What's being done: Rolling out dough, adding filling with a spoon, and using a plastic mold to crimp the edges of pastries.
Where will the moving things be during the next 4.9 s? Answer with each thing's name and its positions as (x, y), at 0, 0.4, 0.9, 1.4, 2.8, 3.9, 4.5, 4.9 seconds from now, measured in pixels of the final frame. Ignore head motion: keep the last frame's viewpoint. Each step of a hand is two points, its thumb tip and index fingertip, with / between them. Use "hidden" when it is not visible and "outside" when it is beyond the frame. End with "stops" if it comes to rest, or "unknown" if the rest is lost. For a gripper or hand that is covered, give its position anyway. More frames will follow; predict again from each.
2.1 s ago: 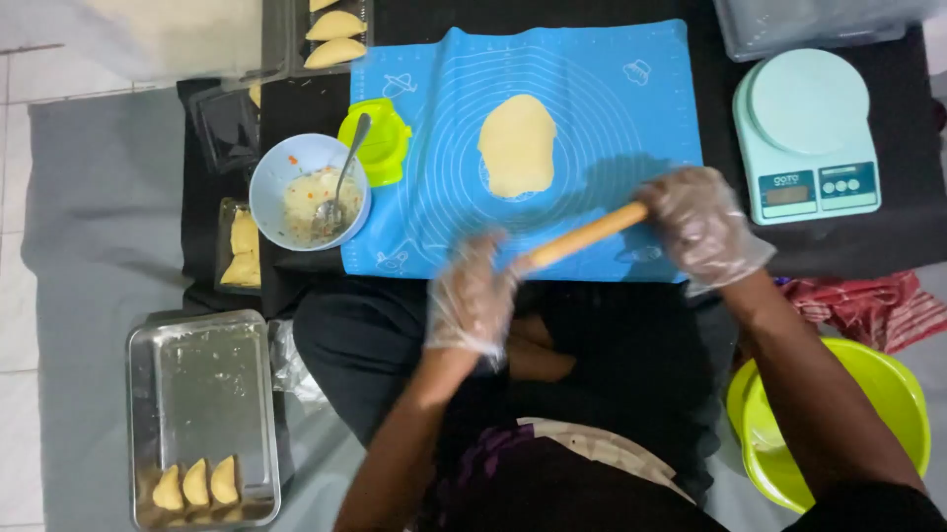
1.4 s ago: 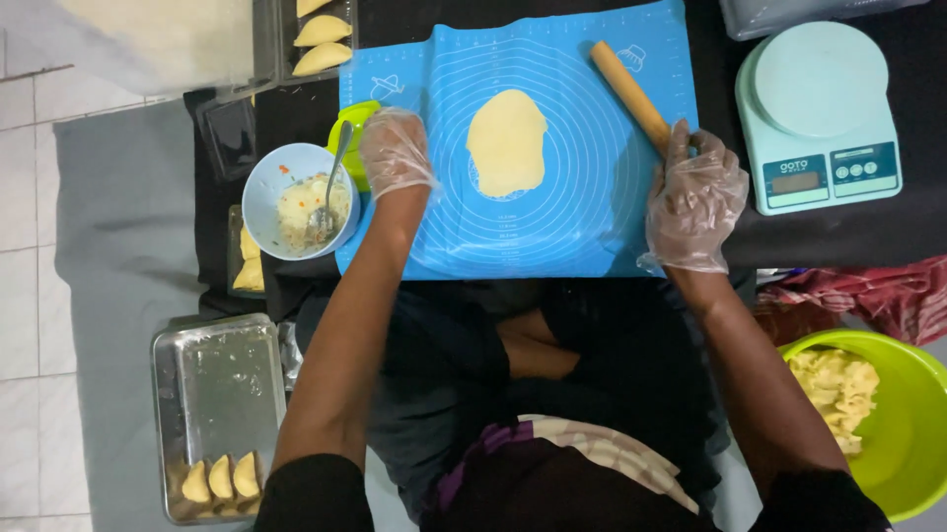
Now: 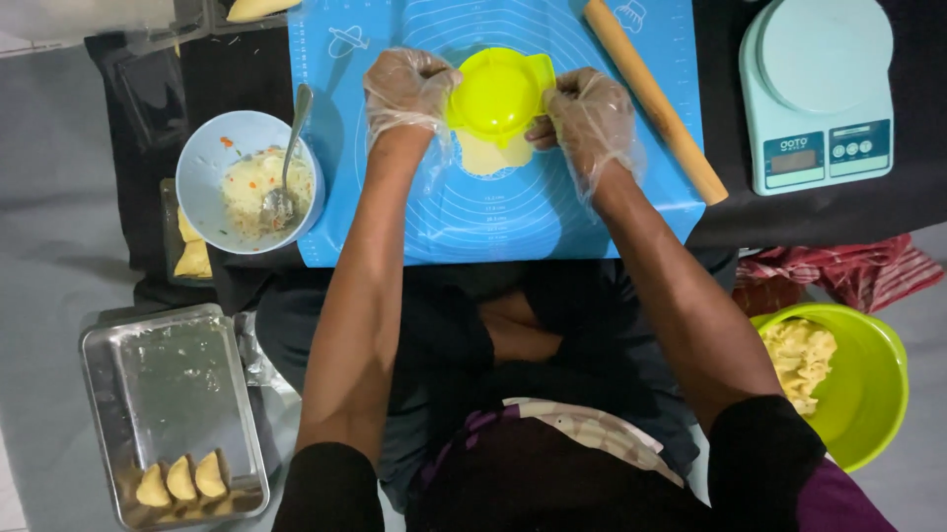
wooden rolling pin: (654, 100) (654, 100) (654, 100) (654, 100) (426, 130) (429, 151) (401, 168) (444, 168)
lime green plastic pastry mold: (499, 95) (500, 97) (437, 64) (357, 109) (327, 110) stops
left hand: (450, 78)/(448, 73) (444, 77)/(447, 71) (362, 86)/(361, 63) (406, 213)/(399, 171) (435, 227)/(411, 203) (448, 234)/(421, 219) (420, 246)/(396, 237) (458, 247)/(440, 238)
right hand: (544, 90)/(547, 82) (544, 94)/(548, 89) (486, 55)/(495, 52) (404, 100)/(388, 97) (422, 145)/(438, 137) (377, 129)/(389, 16) (351, 124)/(325, 26) (386, 138)/(397, 34)

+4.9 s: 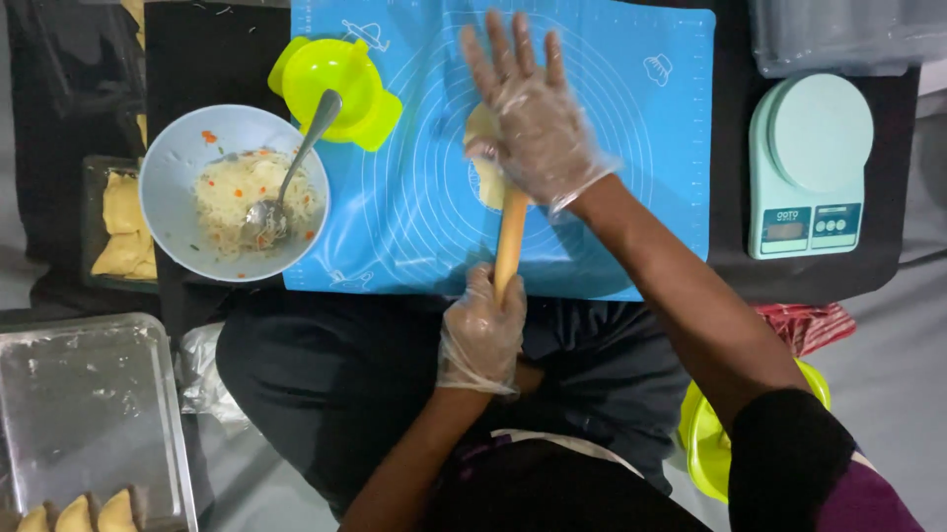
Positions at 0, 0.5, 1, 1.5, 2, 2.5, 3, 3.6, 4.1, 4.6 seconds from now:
wooden rolling pin: (516, 199) (474, 181) (515, 200) (474, 203) (512, 183) (457, 176) (516, 191) (502, 189) (500, 194) (563, 196)
left hand: (509, 281)/(491, 270) (477, 278)/(456, 274) (510, 297)/(516, 313) (484, 303)/(469, 297) (506, 277)/(512, 295) (451, 280)/(433, 288) (484, 282)/(504, 304) (492, 294)/(482, 292) (507, 305)/(470, 291) (550, 284)/(541, 314)
right hand: (449, 155)/(470, 36) (344, 138)/(372, 17) (434, 162)/(456, 56) (368, 157)/(376, 38) (468, 132)/(500, 19) (355, 102)/outside (429, 177)/(452, 56) (448, 94)/outside (417, 108)/outside (602, 215)/(591, 179)

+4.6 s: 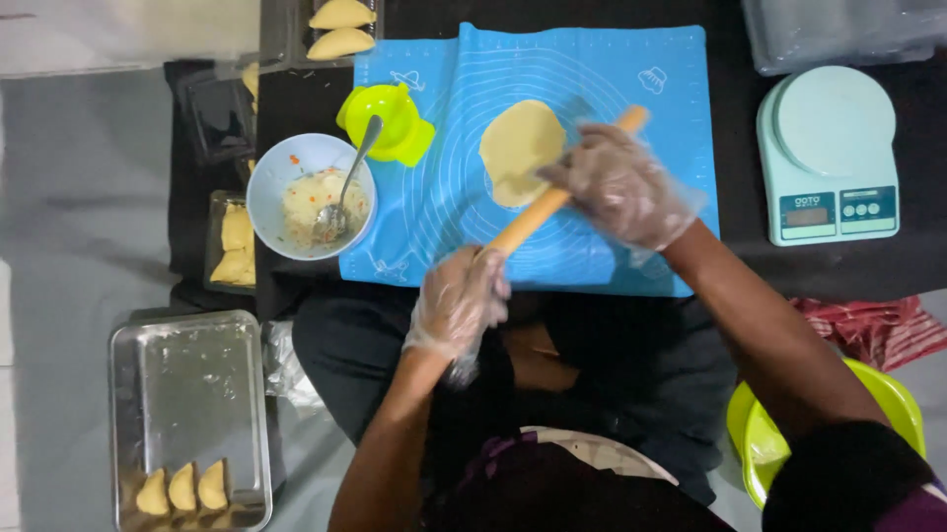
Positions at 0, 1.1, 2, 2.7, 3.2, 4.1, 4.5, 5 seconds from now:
wooden rolling pin: (550, 199) (682, 119) stops
lime green plastic pastry mold: (385, 123) (373, 111) (415, 206) (446, 222) stops
flat sheet of dough: (522, 152) (522, 152) (522, 152) (522, 152) (531, 152) (531, 156) (526, 160) (496, 190)
light blue bowl of filling with spoon: (311, 197) (280, 155) (257, 144) stops
left hand: (494, 250)/(497, 282) (260, 206)/(234, 188) (341, 246)/(339, 250) (432, 210)/(436, 185) (503, 97)/(519, 87) (506, 109)/(515, 107) (507, 133)/(515, 119) (461, 195)/(473, 174)
right hand: (567, 204)/(551, 173) (363, 155)/(370, 63) (413, 247)/(401, 161) (570, 111)/(564, 95) (552, 101)/(553, 98) (548, 97)/(552, 91) (543, 131)/(547, 118) (526, 184)/(516, 174)

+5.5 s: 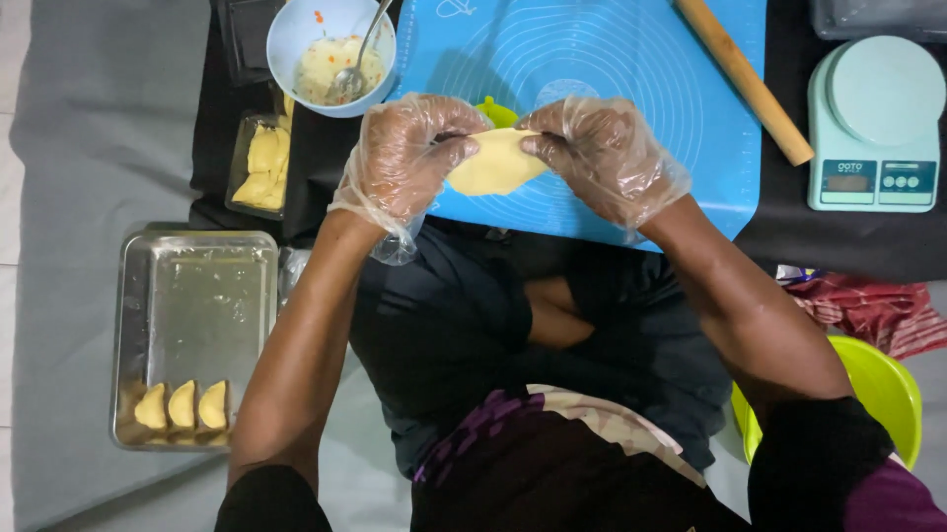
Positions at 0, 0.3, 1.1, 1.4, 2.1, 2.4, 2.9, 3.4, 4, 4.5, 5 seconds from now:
lime green plastic pastry mold: (490, 123) (490, 123) (517, 154) (517, 133) stops
flat sheet of dough: (499, 161) (504, 130) (593, 179) (563, 188) (528, 178) (518, 169) (518, 181) (524, 190) (527, 156) (536, 164) (517, 151)
left hand: (465, 148)/(479, 129) (463, 114)/(452, 66) (454, 163)/(519, 88) (545, 200)/(560, 155) (495, 171)/(501, 155) (488, 148)/(491, 133) (492, 165)/(493, 149) (509, 177)/(507, 162) (495, 154)/(497, 139) (499, 165)/(502, 148) (485, 140)/(488, 121)
right hand: (532, 145)/(519, 130) (532, 124)/(521, 107) (619, 169)/(605, 157) (588, 181)/(574, 165) (559, 160)/(552, 153) (540, 136)/(538, 122) (526, 164)/(528, 150) (533, 178)/(527, 165) (553, 134)/(545, 121) (565, 138)/(557, 134) (540, 102)/(540, 98)

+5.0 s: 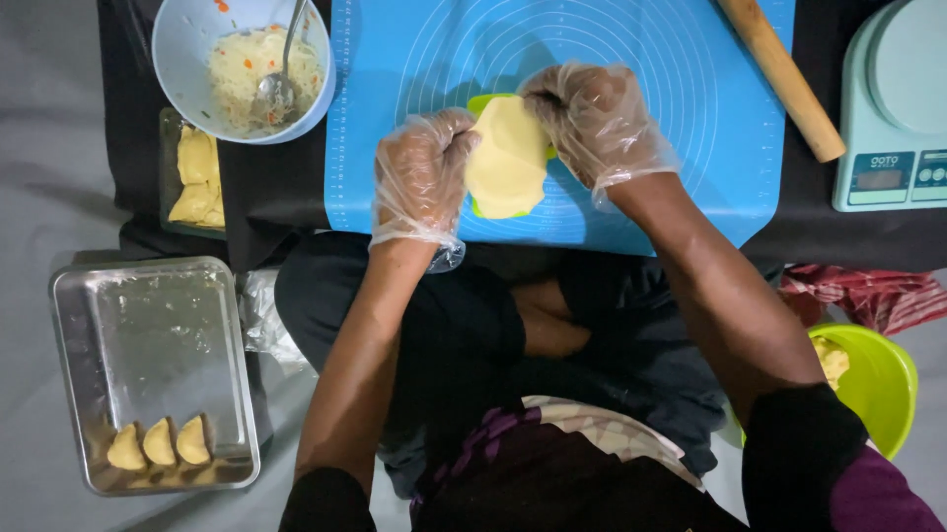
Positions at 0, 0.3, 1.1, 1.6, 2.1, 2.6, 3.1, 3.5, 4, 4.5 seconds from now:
wooden rolling pin: (775, 64) (775, 64) (775, 64) (775, 64) (775, 64) (775, 64) (807, 53) (631, 141) (638, 162) (606, 174)
lime green plastic pastry mold: (505, 154) (505, 154) (505, 154) (505, 154) (505, 154) (505, 154) (518, 129) (458, 157) stops
flat sheet of dough: (506, 157) (499, 151) (494, 171) (507, 177) (499, 150) (627, 128) (626, 108) stops
left hand: (467, 146)/(469, 123) (459, 135)/(466, 115) (468, 166)/(476, 141) (466, 156)/(484, 162) (468, 119)/(480, 100) (596, 98)/(601, 96) (528, 151)/(521, 82) (607, 77)/(623, 14) (729, 81)/outside (650, 52)/outside
right hand: (533, 99)/(532, 95) (534, 100)/(534, 93) (511, 145)/(513, 126) (529, 149)/(534, 126) (537, 115)/(539, 100) (675, 96)/(675, 84) (746, 73)/outside (637, 194)/(646, 142) (622, 239)/(669, 188) (603, 255)/(616, 201)

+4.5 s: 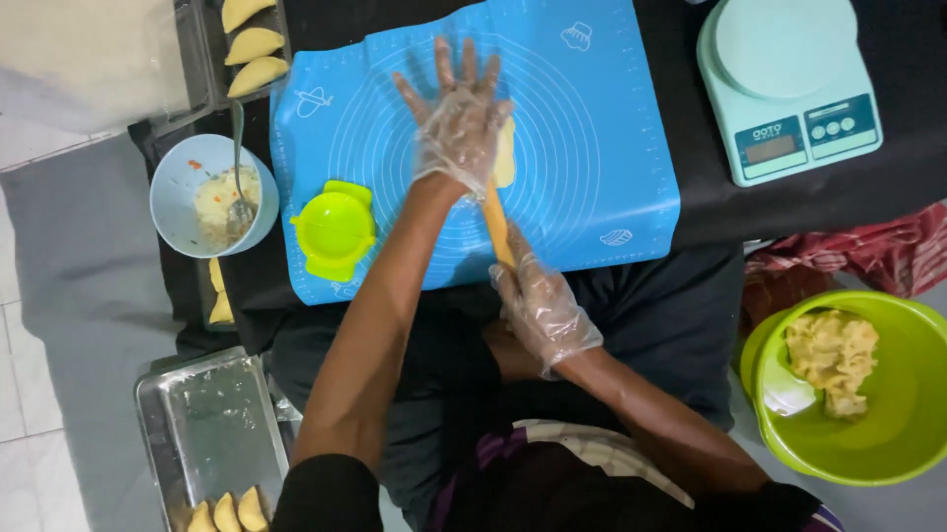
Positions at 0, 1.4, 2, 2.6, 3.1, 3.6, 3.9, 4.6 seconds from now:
wooden rolling pin: (491, 207) (533, 214) (471, 230) (473, 237) (465, 255) (488, 212) (487, 216) (446, 234)
left hand: (507, 99)/(493, 54) (656, 140)/(650, 72) (502, 130)/(475, 75) (503, 127)/(457, 74) (481, 146)/(430, 93) (371, 241)/(354, 184) (423, 187)/(347, 156) (451, 132)/(412, 85)
right hand: (500, 276)/(508, 226) (532, 289)/(525, 281) (473, 295)/(474, 303) (479, 309)/(495, 301) (454, 315)/(469, 312) (505, 288)/(514, 279) (498, 290)/(506, 276) (452, 318)/(459, 297)

